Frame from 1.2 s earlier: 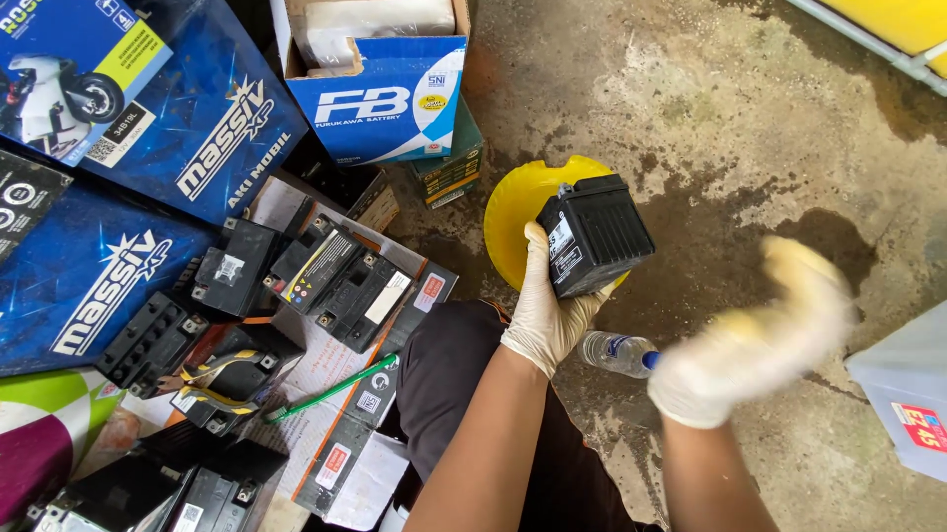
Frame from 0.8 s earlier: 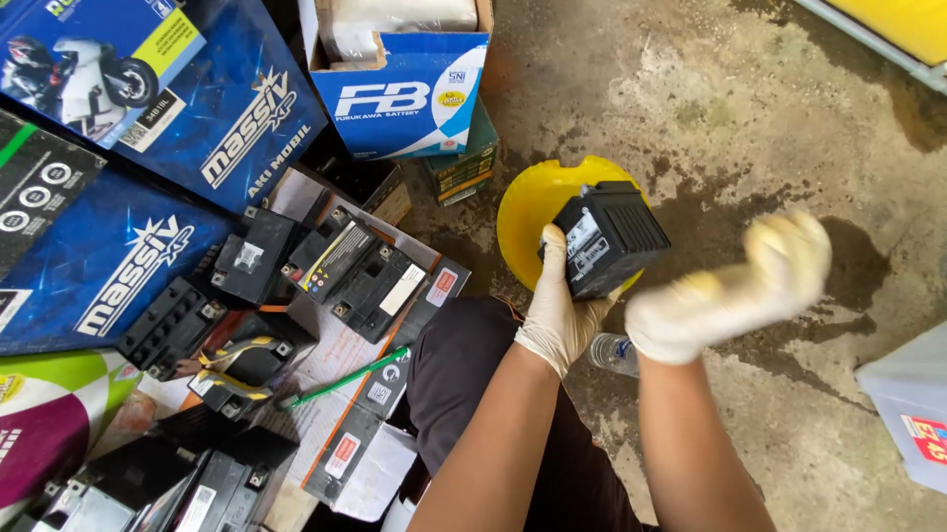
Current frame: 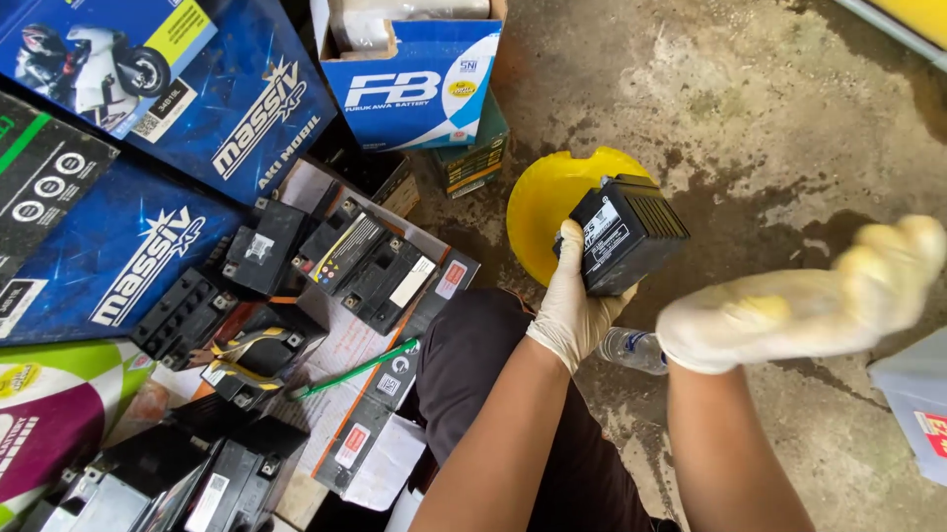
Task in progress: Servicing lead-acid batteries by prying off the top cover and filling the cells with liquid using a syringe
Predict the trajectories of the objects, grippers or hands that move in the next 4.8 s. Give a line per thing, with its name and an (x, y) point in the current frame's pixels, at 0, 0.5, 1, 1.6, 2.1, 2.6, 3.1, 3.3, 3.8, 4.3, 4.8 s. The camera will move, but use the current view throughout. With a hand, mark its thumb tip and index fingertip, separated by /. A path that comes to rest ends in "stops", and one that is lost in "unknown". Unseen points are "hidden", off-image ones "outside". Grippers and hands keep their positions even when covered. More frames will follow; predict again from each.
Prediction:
small black motorcycle battery: (624, 236) (626, 249) (665, 266) outside outside outside outside outside outside (689, 158) (660, 154)
left hand: (567, 223)/(605, 227) (595, 224)/(602, 235) (681, 304)/(619, 225) outside outside outside outside outside (541, 419)/(504, 318) (554, 268)/(543, 227) (551, 256)/(537, 226)
right hand: (778, 302)/(865, 247) (684, 240)/(731, 209) (708, 272)/(669, 223) outside/(331, 489) outside (395, 470)/(333, 444) outside/(320, 513) outside/(417, 440) outside (644, 196)/(718, 135) (616, 175)/(708, 103)

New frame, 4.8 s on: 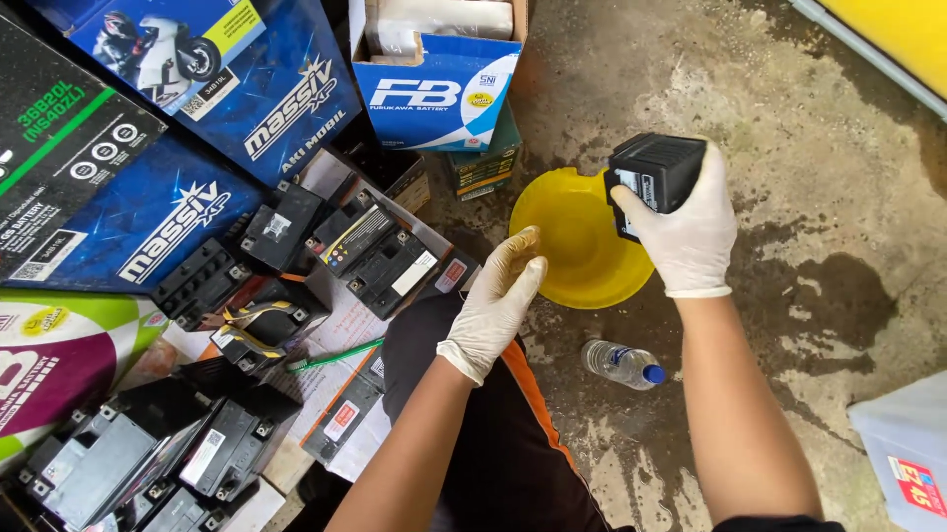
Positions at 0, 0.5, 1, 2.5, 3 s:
small black motorcycle battery: (653, 179) (618, 241) (589, 258) (597, 271) (564, 262)
left hand: (543, 261)/(534, 233) (579, 315)/(558, 241) (591, 312)/(558, 231) (586, 334)/(560, 230) (586, 310)/(537, 234)
right hand: (611, 194)/(699, 138) (584, 243)/(651, 209) (557, 280)/(617, 221) (587, 235)/(618, 197) (573, 245)/(601, 200)

